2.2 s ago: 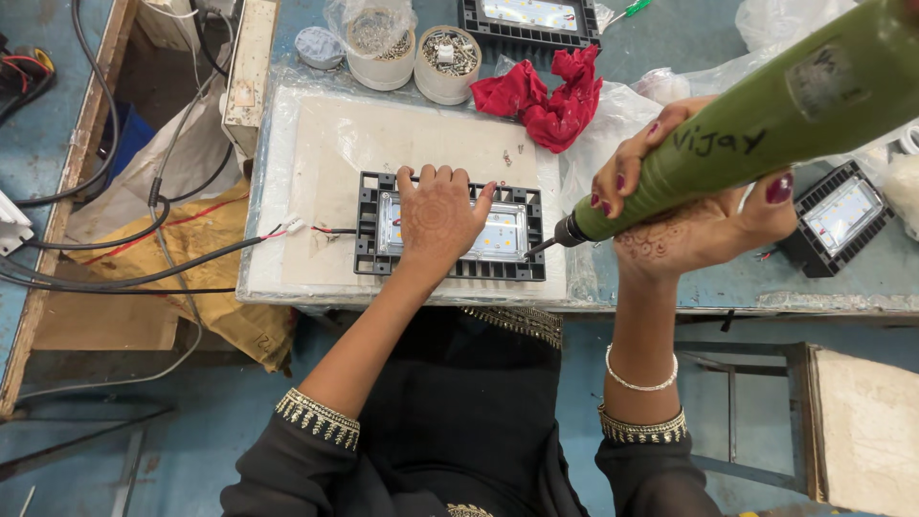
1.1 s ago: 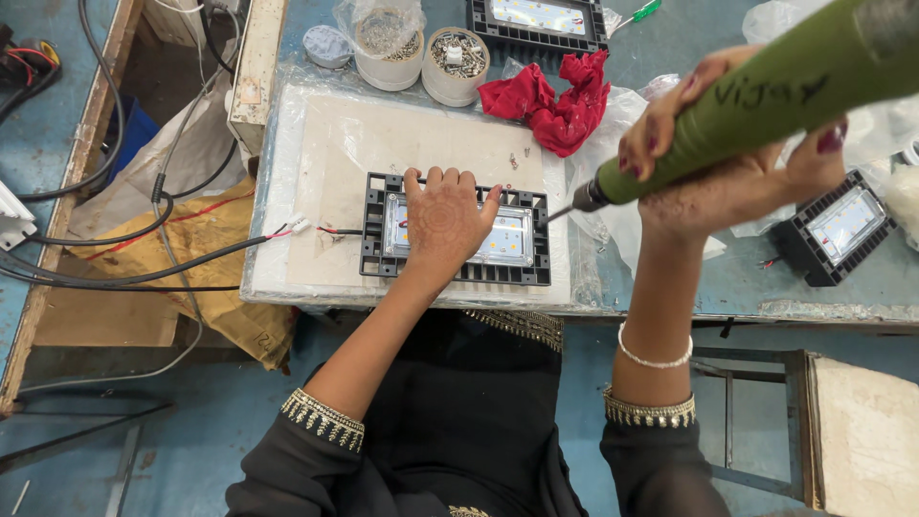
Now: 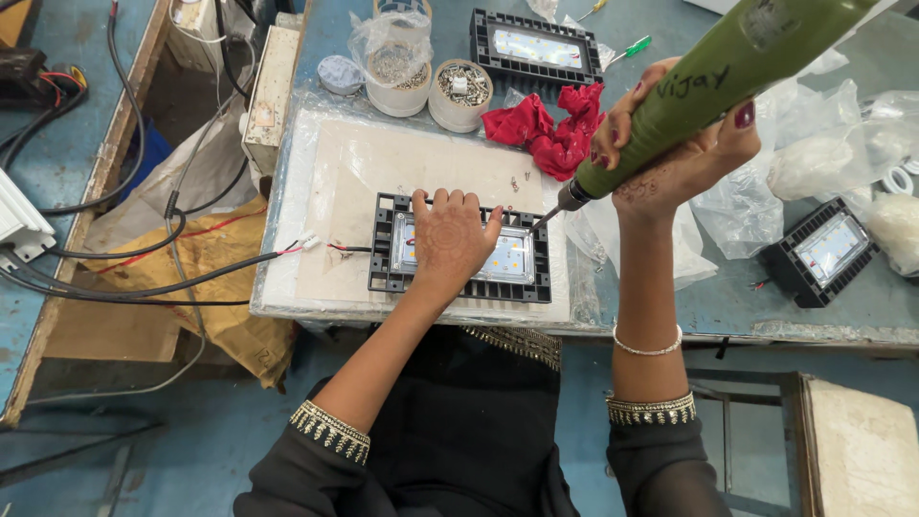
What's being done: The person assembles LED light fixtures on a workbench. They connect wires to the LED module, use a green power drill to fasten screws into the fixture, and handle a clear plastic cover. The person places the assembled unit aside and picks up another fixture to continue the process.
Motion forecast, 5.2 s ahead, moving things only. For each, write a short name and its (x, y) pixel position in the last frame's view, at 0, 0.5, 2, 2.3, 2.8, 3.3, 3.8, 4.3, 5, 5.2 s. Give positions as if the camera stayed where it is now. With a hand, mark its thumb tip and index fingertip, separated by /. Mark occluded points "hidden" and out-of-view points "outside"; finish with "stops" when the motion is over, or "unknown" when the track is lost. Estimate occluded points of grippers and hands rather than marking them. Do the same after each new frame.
green electric screwdriver: (704, 86) (716, 73) (710, 102) (686, 108) (556, 17) (526, 19) (521, 29) (533, 25) (537, 83) (531, 85)
left hand: (500, 210)/(469, 212) (499, 204)/(470, 207) (483, 197)/(469, 201) (443, 243)/(409, 200) (448, 276)/(438, 236) (458, 283)/(446, 240) (455, 288)/(443, 245) (450, 282)/(437, 241) (478, 286)/(474, 242) (477, 283)/(475, 241)
right hand: (765, 120)/(656, 102) (785, 109)/(665, 88) (778, 150)/(644, 126) (758, 156)/(621, 124) (635, 47)/(508, 40) (589, 44)/(483, 54) (589, 41)/(474, 76) (614, 36)/(491, 65) (628, 108)/(500, 118) (629, 106)/(495, 113)

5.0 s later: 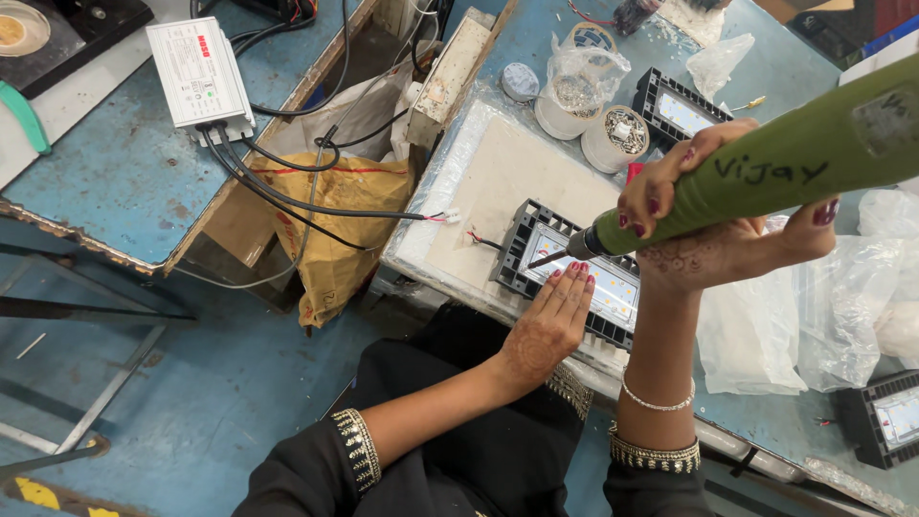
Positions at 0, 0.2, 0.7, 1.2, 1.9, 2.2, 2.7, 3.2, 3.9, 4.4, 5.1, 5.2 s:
green electric screwdriver: (761, 169) (755, 169) (744, 187) (862, 185) (867, 285) (869, 293) (864, 309) (869, 286) (869, 284) (868, 290) (871, 290) (871, 303)
left hand: (570, 318)/(585, 278) (571, 316)/(587, 277) (572, 320)/(584, 279) (556, 308)/(577, 271) (573, 228)/(561, 228) stops
right hand: (852, 228)/(702, 185) (856, 227)/(700, 179) (818, 237)/(676, 187) outside/(822, 175) outside/(808, 266) outside/(813, 277) (808, 320)/(793, 283) (794, 284)/(797, 265) (788, 274)/(796, 263) (796, 252)/(813, 256) (788, 256)/(814, 257) (786, 267)/(813, 269)

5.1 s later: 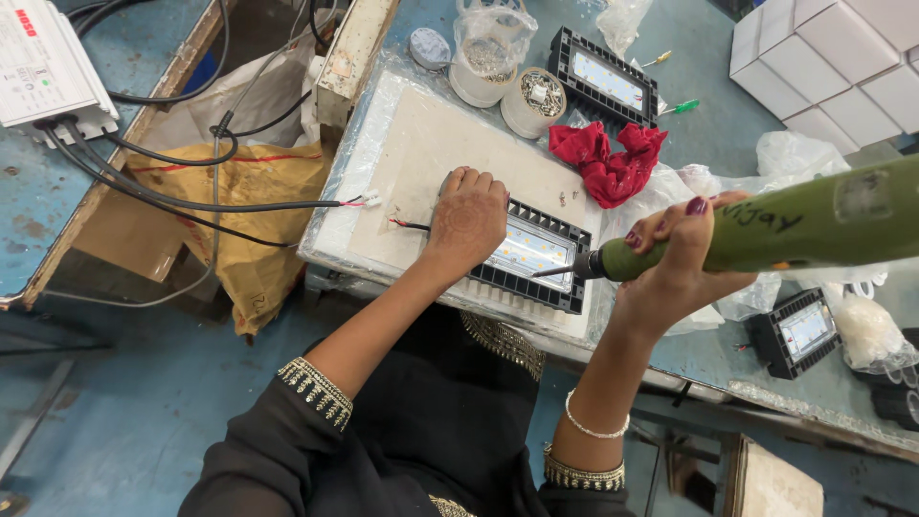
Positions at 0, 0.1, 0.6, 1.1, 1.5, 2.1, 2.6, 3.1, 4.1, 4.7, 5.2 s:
green electric screwdriver: (768, 230) (769, 241) (769, 212) (730, 182) (727, 185) (692, 168) (698, 150) (706, 62) (704, 83) (709, 101) (679, 79)
left hand: (505, 195)/(496, 198) (506, 195)/(495, 198) (504, 188)/(495, 191) (505, 191)/(497, 194) (506, 193)/(498, 196) (503, 184)/(495, 186) (500, 176)/(494, 178) (488, 242)/(493, 212) (489, 252)/(490, 224) stops
right hand: (697, 206)/(719, 204) (696, 217)/(720, 216) (699, 185)/(723, 177) (656, 168)/(679, 150) (647, 170)/(670, 161) (630, 152)/(642, 148) (623, 145)/(640, 134) (643, 63)/(654, 59) (641, 89)/(652, 78) (645, 122)/(648, 104) (612, 114)/(611, 94)

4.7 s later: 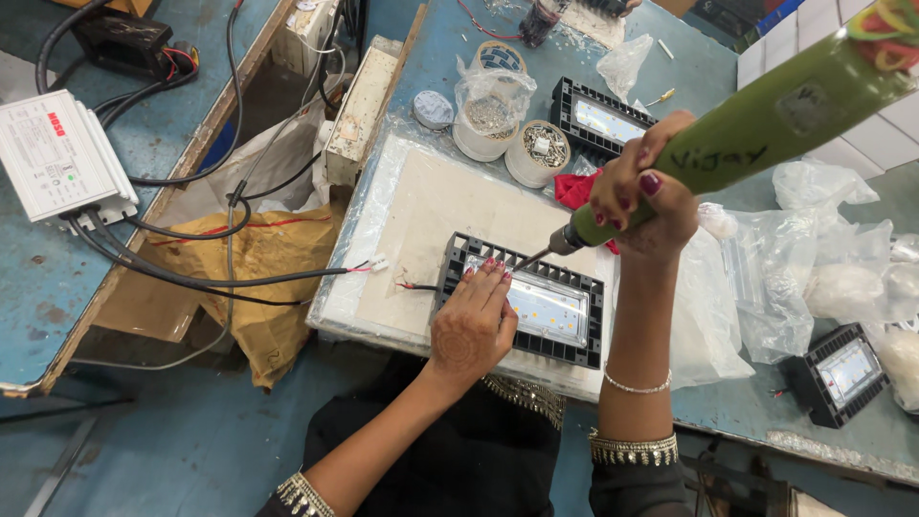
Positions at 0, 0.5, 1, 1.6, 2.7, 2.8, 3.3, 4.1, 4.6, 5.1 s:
green electric screwdriver: (718, 151) (685, 130) (808, 128) (846, 174) (566, 77) (562, 80) (575, 94) (693, 121) (747, 148) (730, 166)
clear plastic bag: (773, 287) (773, 287) (773, 287) (773, 287) (780, 271) (776, 270) (760, 260) (786, 298) stops
left hand: (504, 303)/(504, 276) (501, 302)/(500, 275) (494, 324)/(481, 308) (479, 272)/(482, 264) (734, 382)/(759, 328) (730, 366)/(763, 323) (773, 310)/(779, 249) outside (545, 391)/(585, 378) (493, 246)/(481, 205)
right hand: (653, 174)/(655, 154) (618, 167)/(617, 146) (746, 153)/(738, 139) (778, 198)/(773, 177) (527, 129)/(554, 109) (521, 130)/(550, 109) (531, 137)/(558, 101) (637, 129)/(647, 121) (684, 163)/(687, 157) (663, 178)/(671, 168)

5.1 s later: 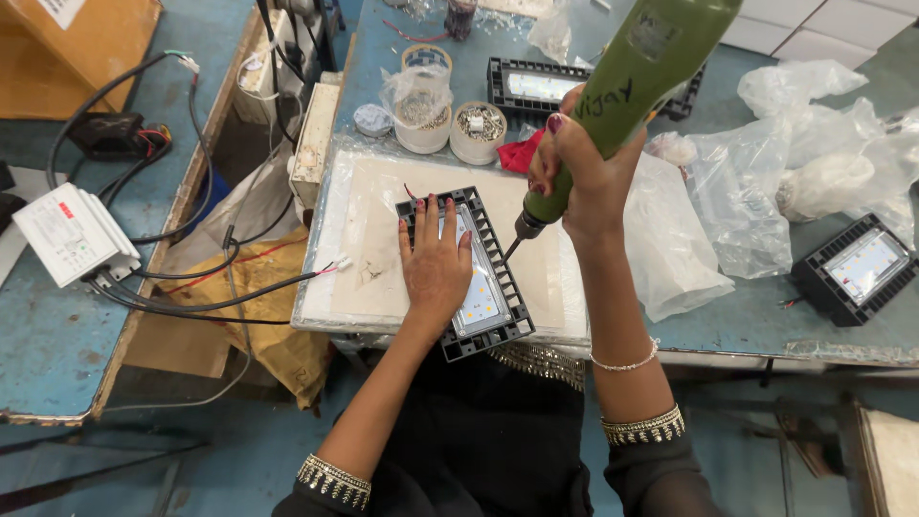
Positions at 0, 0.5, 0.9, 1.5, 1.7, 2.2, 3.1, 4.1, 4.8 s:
green electric screwdriver: (620, 93) (616, 121) (635, 147) (631, 138) (641, 172) (641, 162) (680, 156) (676, 229) (652, 179)
black LED light fixture: (465, 273) (465, 273) (465, 273) (465, 273) (465, 273) (465, 273) (462, 253) (460, 257) (464, 250)
left hand: (468, 236)/(448, 202) (470, 241)/(450, 205) (470, 242)/(451, 206) (472, 248)/(453, 212) (473, 249)/(453, 213) (472, 250)/(454, 212) (487, 239)/(465, 197) (489, 229)/(462, 191) (493, 211)/(471, 173)
right hand: (561, 123)/(572, 112) (555, 155)/(567, 141) (567, 206)/(570, 176) (541, 166)/(556, 165) (553, 183)/(576, 176) (545, 188)/(569, 174) (592, 183)/(607, 169) (568, 248)/(589, 232) (564, 208)/(579, 190)

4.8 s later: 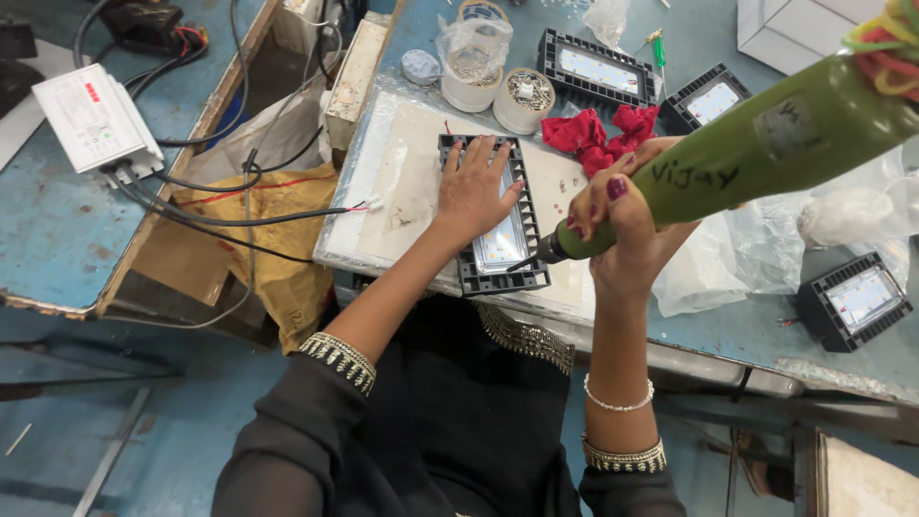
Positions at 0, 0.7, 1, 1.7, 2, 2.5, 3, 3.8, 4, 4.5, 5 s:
green electric screwdriver: (718, 165) (681, 167) (682, 171) (689, 217) (670, 199) (682, 89) (631, 66) (601, 113) (611, 90) (619, 26) (591, 22)
left hand: (518, 186)/(503, 144) (520, 189)/(505, 147) (521, 192)/(507, 147) (522, 194)/(509, 156) (523, 194)/(508, 153) (447, 249)/(446, 223) (557, 281)/(545, 225) (563, 272)/(552, 242) (563, 264)/(542, 210) stops
right hand: (621, 181)/(636, 166) (586, 184)/(600, 171) (590, 189)/(604, 174) (576, 250)/(589, 224) (553, 238)/(570, 212) (582, 133)/(597, 107) (552, 114)/(563, 90) (507, 161)/(530, 140) (529, 134)/(548, 111) (547, 64)/(565, 44) (527, 84)/(537, 55)

